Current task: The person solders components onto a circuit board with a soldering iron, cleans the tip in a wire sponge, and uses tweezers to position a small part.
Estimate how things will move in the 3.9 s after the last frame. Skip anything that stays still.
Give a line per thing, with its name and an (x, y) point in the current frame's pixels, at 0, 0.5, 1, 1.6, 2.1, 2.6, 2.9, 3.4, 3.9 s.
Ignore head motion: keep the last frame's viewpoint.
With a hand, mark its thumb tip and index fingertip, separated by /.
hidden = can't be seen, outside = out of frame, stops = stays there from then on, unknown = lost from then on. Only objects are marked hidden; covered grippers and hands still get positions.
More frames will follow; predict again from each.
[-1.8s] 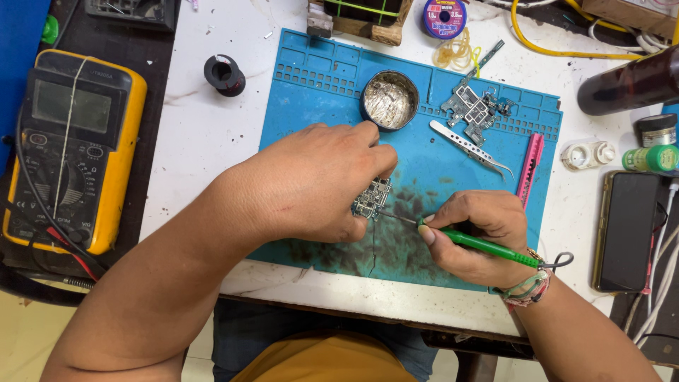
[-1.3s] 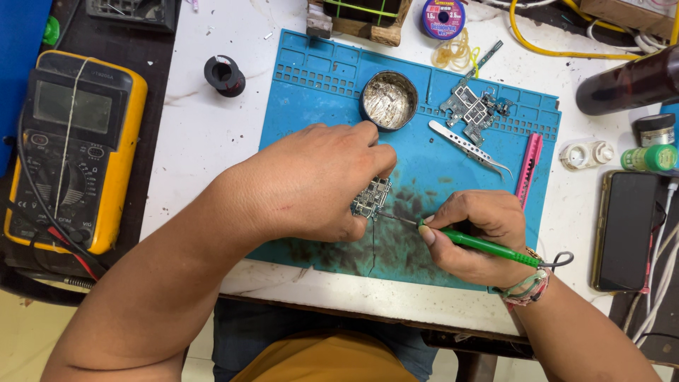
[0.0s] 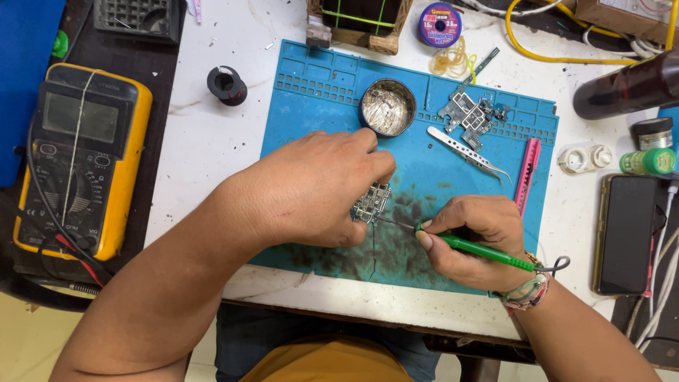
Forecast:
green soldering iron: (465, 245) (464, 241) (466, 243) (488, 247) (503, 215) (502, 209) (485, 211) (463, 212) (461, 213)
small circuit board: (369, 202) (367, 201) (368, 202) (371, 206) (374, 223) stops
round metal tin of tip cleaner: (387, 108) (387, 108) (387, 108) (387, 108) (387, 109) (390, 151) (394, 162) (393, 171) (391, 170)
left hand: (352, 238)/(374, 182) (353, 237)/(372, 179) (352, 237)/(372, 180) (355, 235)/(370, 182) (398, 146)/(369, 79) (390, 185)/(385, 121) (395, 194)/(385, 138) (396, 206)/(373, 159) (395, 206)/(372, 157)
right hand: (426, 235)/(435, 233) (425, 231)/(434, 230) (428, 233)/(438, 231) (456, 227)/(468, 231) (478, 191)/(491, 191) (484, 194)/(493, 189) (462, 195)/(470, 186) (443, 204)/(447, 193) (442, 206)/(445, 193)

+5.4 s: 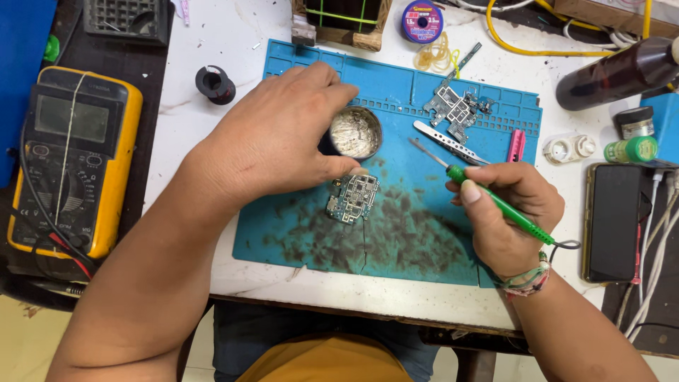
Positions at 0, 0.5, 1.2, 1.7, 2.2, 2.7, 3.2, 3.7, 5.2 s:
green soldering iron: (486, 193) (452, 236) (448, 234) (446, 240) stops
left hand: (354, 171)/(352, 91) (347, 211)/(350, 195) (344, 217)/(349, 198) stops
right hand: (466, 187)/(469, 178) (417, 229)/(429, 224) (413, 229)/(423, 225) (412, 232)/(422, 228) stops

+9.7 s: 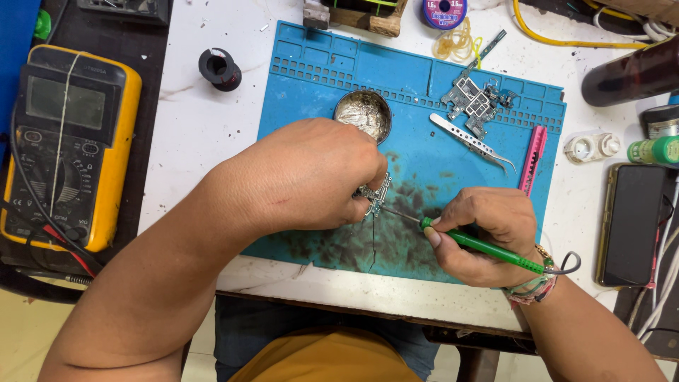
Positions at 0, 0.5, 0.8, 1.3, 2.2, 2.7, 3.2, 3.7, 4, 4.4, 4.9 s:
green soldering iron: (470, 241) (472, 244) (467, 245) (466, 244) (504, 253) outside outside outside outside outside hidden
small circuit board: (375, 195) (375, 194) (375, 194) (375, 194) (371, 191) (383, 196) (388, 199) (393, 203) (390, 200) (391, 202) (386, 212)
curved metal tweezers: (471, 141) (471, 141) (471, 141) (471, 141) (471, 141) (471, 141) (471, 141) (471, 141) (471, 141) (471, 141) (484, 146)
left hand: (358, 212)/(369, 191) (361, 212)/(370, 191) (361, 211)/(370, 190) (360, 212)/(369, 191) (356, 200)/(365, 178) (368, 206)/(377, 184) (373, 210)/(385, 187) (374, 211)/(387, 189) (372, 212)/(384, 188) (373, 215)/(383, 191) (364, 221)/(376, 199)
right hand: (435, 230)/(446, 229) (436, 232)/(447, 232) (430, 234)/(441, 233) (430, 234)/(441, 233) (466, 226)/(475, 231) outside outside outside outside outside (498, 172)/(533, 153)

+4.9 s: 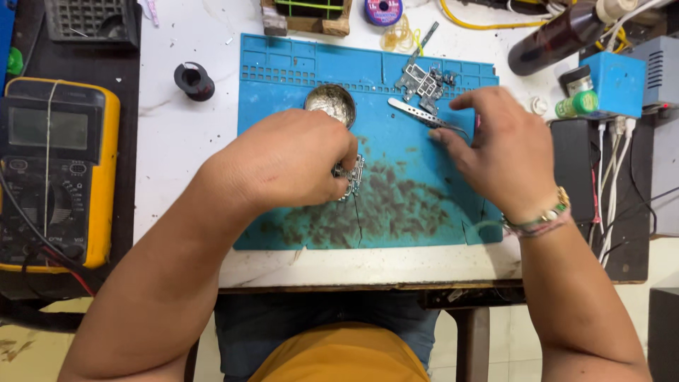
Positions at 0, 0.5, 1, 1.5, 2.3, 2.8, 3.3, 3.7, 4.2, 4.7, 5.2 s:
curved metal tweezers: (426, 117) (467, 117) (421, 202) (419, 198) (418, 202) (419, 201) (418, 201) (416, 201) (414, 200) (417, 196) (420, 195)
left hand: (334, 188)/(342, 169) (336, 192)/(340, 178) (335, 190)/(332, 180) (331, 187)/(326, 180) (334, 192)/(328, 183) (338, 192)/(337, 159) (336, 190)/(334, 165) (336, 192)/(332, 165) (336, 193)/(338, 161) (328, 200)/(337, 158) (329, 203)/(339, 159)
right hand: (439, 130)/(461, 109) (432, 145)/(425, 137) (384, 207)/(383, 195) (388, 206)/(385, 195) (387, 210)/(382, 199) (387, 211)/(384, 200) (386, 210)/(382, 200) (384, 211)/(382, 199) (384, 207)/(381, 195) (386, 202)/(383, 190) (386, 200)/(385, 190)

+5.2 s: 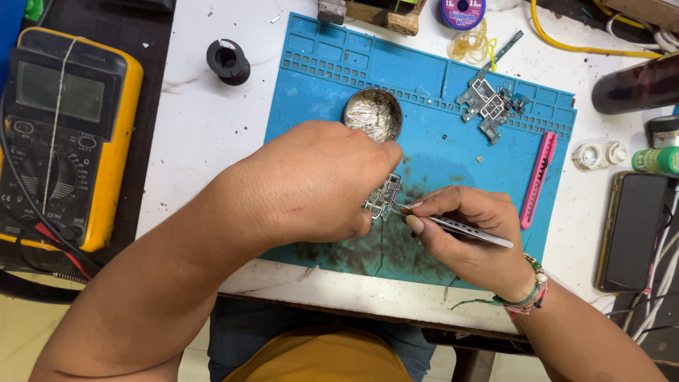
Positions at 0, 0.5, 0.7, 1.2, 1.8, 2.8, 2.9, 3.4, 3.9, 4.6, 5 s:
small circuit board: (381, 196) (381, 195) (382, 196) (381, 195) (381, 194) (376, 189) (380, 190) (380, 185) (383, 181) (377, 179) (374, 177)
round metal tin of tip cleaner: (372, 117) (372, 117) (372, 117) (372, 117) (372, 117) (372, 117) (373, 114) (386, 105) stops
curved metal tweezers: (453, 226) (458, 218) (455, 222) (459, 216) (460, 206) (456, 190) (462, 189) (466, 187) (466, 195) (483, 190) (474, 200)
left hand: (354, 222)/(373, 174) (357, 223)/(377, 171) (357, 221)/(377, 171) (356, 221)/(378, 169) (357, 223)/(378, 170) (373, 227)/(344, 173) (369, 227)/(348, 177) (362, 212)/(366, 169) (367, 206)/(374, 162) (412, 185)/(392, 174) (369, 89)/(367, 74)
right hand: (415, 224)/(416, 214) (421, 216)/(422, 205) (420, 217)/(419, 206) (421, 215)/(421, 204) (426, 201)/(425, 190) (433, 190)/(429, 167) (434, 187)/(432, 165) (433, 183)/(438, 164) (431, 191)/(432, 183) (454, 185)/(456, 172) (439, 193)/(446, 185)

